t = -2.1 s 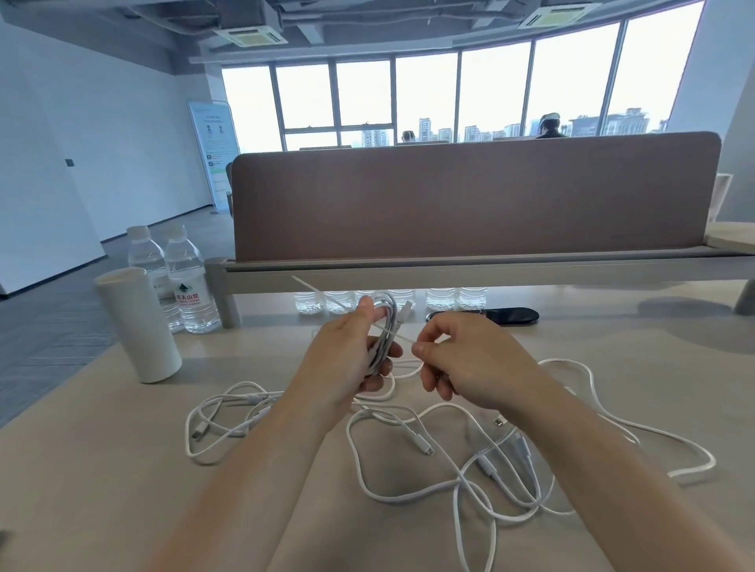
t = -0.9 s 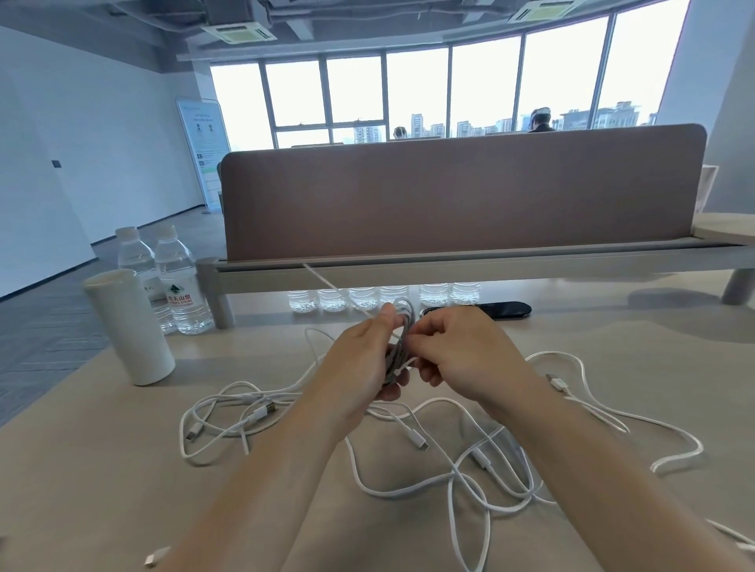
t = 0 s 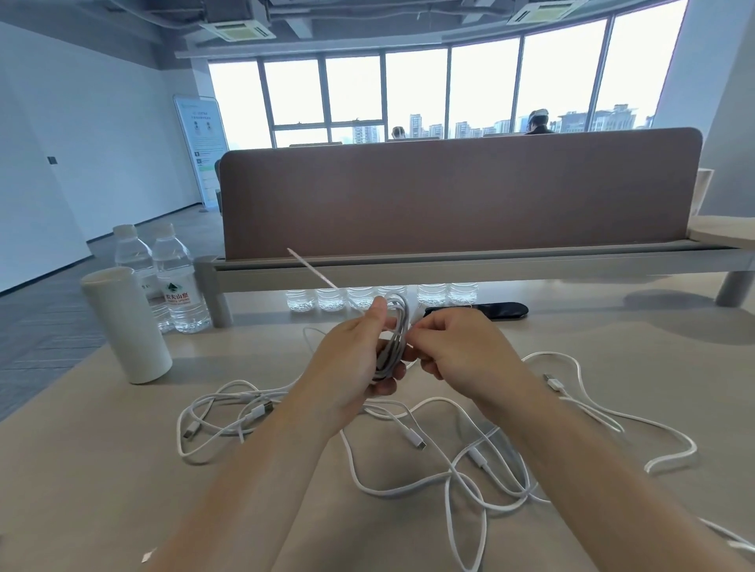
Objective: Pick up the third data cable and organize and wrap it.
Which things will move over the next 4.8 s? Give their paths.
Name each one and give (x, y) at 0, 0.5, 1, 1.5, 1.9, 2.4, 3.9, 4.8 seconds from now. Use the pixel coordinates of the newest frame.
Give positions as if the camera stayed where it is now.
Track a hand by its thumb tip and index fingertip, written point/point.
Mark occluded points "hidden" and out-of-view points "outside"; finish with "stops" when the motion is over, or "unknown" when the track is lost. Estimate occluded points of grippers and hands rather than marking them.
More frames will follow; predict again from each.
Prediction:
coiled white data cable: (393, 336) (386, 342) (410, 352) (397, 361) (390, 352) (383, 341) (443, 417) (385, 353)
white zip tie: (334, 287) (331, 274) (396, 301) (412, 331) (397, 332) (383, 334) (443, 404) (371, 314)
left hand: (382, 296)/(410, 323) (382, 301)/(403, 327) (410, 336)/(413, 373) (402, 331)/(417, 359) (386, 307)/(412, 346) (378, 313)/(402, 341) (444, 398)/(438, 425) (387, 331)/(404, 348)
right hand: (411, 336)/(408, 357) (395, 319)/(403, 352) (421, 262)/(388, 311) (430, 334)/(422, 328) (408, 335)/(410, 346) (404, 358)/(410, 363) (457, 403)/(453, 403) (400, 331)/(393, 332)

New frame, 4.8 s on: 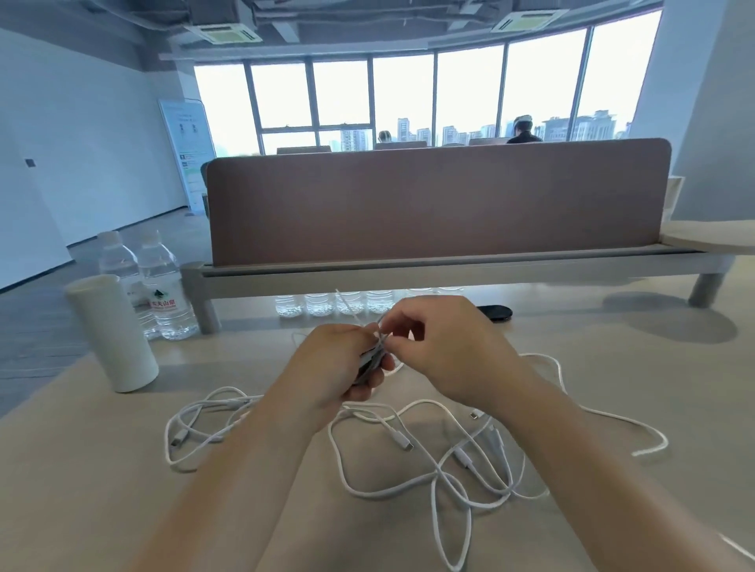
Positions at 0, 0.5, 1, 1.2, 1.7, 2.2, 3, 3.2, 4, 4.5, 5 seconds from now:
coiled white data cable: (372, 357) (369, 342) (374, 344) (372, 349) (376, 349) (386, 374) (377, 358) (378, 357) (373, 347) (369, 346) (364, 343)
white zip tie: (357, 320) (351, 320) (350, 315) (351, 316) (362, 325) (383, 346) (386, 337) (385, 336) (382, 331) (378, 334) (373, 335)
left hand: (373, 335)/(390, 352) (368, 323)/(387, 337) (371, 328)/(386, 346) (371, 330)/(385, 349) (375, 333)/(391, 349) (386, 357)/(399, 371) (385, 340)/(389, 328) (383, 336)/(390, 324) (376, 322)/(380, 326) (373, 320)/(373, 324) (371, 322)/(368, 323)
right hand: (386, 336)/(379, 337) (390, 322)/(396, 337) (398, 329)/(388, 329) (396, 329)/(382, 328) (398, 321)/(395, 333) (390, 334)/(386, 343) (396, 326)/(390, 331) (392, 326)/(387, 331) stops

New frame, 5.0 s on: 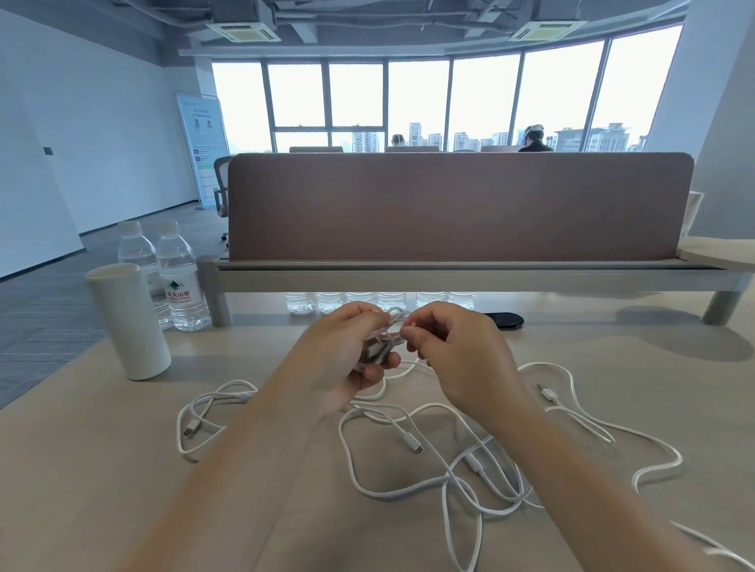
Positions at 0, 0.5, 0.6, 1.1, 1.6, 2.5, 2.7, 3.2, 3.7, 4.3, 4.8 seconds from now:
coiled white data cable: (381, 343) (382, 345) (383, 346) (383, 347) (382, 348) (388, 355) (388, 352) (389, 353) (392, 354) (387, 319) (391, 319)
left hand: (389, 322)/(386, 323) (386, 323)/(387, 327) (386, 324)/(387, 329) (391, 322)/(388, 331) (389, 323)/(387, 330) (399, 328)/(394, 333) (399, 325)/(392, 331) (394, 324)/(397, 334) (388, 323)/(402, 313) (397, 307)/(377, 343) (391, 320)/(390, 332)
right hand: (406, 325)/(403, 331) (404, 329)/(400, 334) (404, 330)/(399, 333) (404, 332)/(402, 333) (400, 332)/(401, 339) (401, 335)/(402, 342) (405, 333)/(403, 341) (401, 333)/(410, 348) (413, 336)/(412, 356) (413, 346)/(414, 361) (410, 353)/(401, 363)

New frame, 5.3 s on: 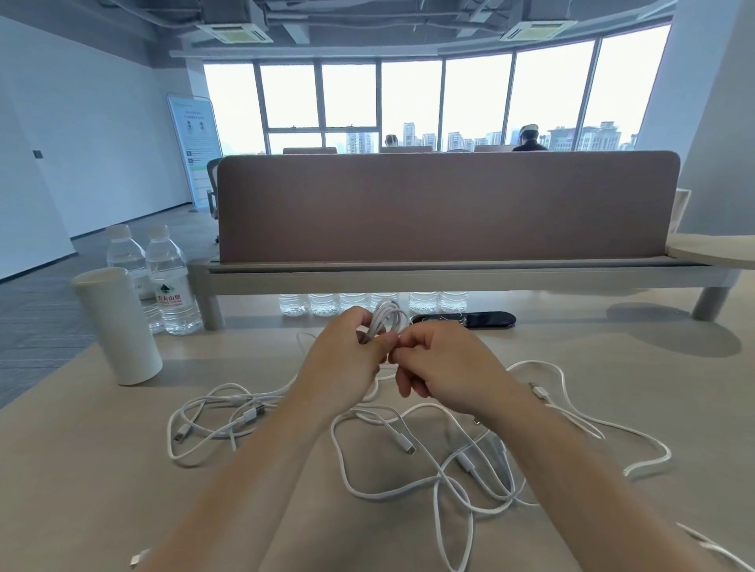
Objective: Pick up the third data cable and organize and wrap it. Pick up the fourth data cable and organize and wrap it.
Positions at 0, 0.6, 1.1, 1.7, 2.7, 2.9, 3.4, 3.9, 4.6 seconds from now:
coiled white data cable: (386, 321) (386, 320) (376, 318) (384, 323) (383, 355) (342, 376) (108, 460) outside outside
white zip tie: (390, 346) (388, 343) (378, 346) (387, 351) (386, 354) (344, 374) (101, 459) hidden hidden
left hand: (392, 327)/(384, 334) (393, 333)/(379, 347) (370, 324)/(363, 350) (382, 340)/(376, 349) (379, 364)/(398, 368) (331, 395)/(362, 387) (56, 471)/(79, 444) outside outside
right hand: (400, 355)/(394, 372) (402, 352)/(393, 370) (393, 351)/(391, 369) (396, 357)/(393, 374) (394, 353)/(399, 365) (353, 372)/(361, 382) (137, 450)/(105, 471) outside outside

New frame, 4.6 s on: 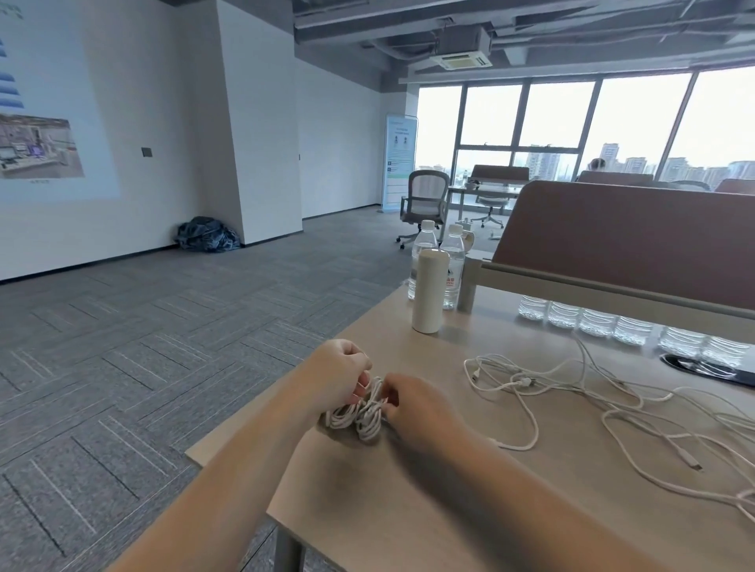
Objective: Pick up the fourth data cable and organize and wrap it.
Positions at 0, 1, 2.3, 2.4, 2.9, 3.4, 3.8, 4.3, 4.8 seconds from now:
coiled white data cable: (370, 413) (390, 412) stops
left hand: (363, 363)/(370, 369) (647, 401)/(657, 418) outside outside (744, 394)/(750, 385) outside outside (720, 375)/(713, 349) (700, 335)/(717, 345)
right hand: (385, 401)/(382, 400) (681, 427)/(678, 437) outside outside outside outside outside outside outside

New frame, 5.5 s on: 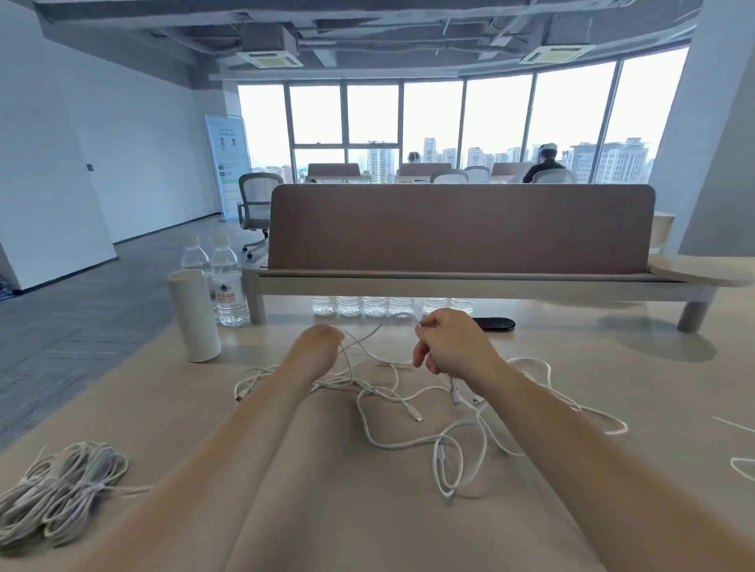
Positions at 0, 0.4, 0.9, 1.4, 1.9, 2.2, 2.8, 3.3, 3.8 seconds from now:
loose white data cable: (387, 320) (376, 310) (355, 333) (371, 324) (381, 339) (379, 339) (400, 251) (424, 236) (419, 224)
left hand: (336, 340)/(344, 340) (350, 318)/(352, 323) (331, 327)/(339, 296) (351, 328)/(365, 299) (368, 325)/(378, 343) (371, 327)/(376, 335) (376, 250)/(390, 258) (403, 213)/(408, 244) (376, 181)/(380, 215)
right hand: (424, 330)/(416, 328) (395, 344)/(391, 350) (410, 366)/(375, 361) (386, 342)/(377, 347) (379, 331)/(376, 349) (382, 348)/(381, 362) (391, 369)/(382, 384) (404, 317)/(423, 260) (433, 283)/(431, 290)

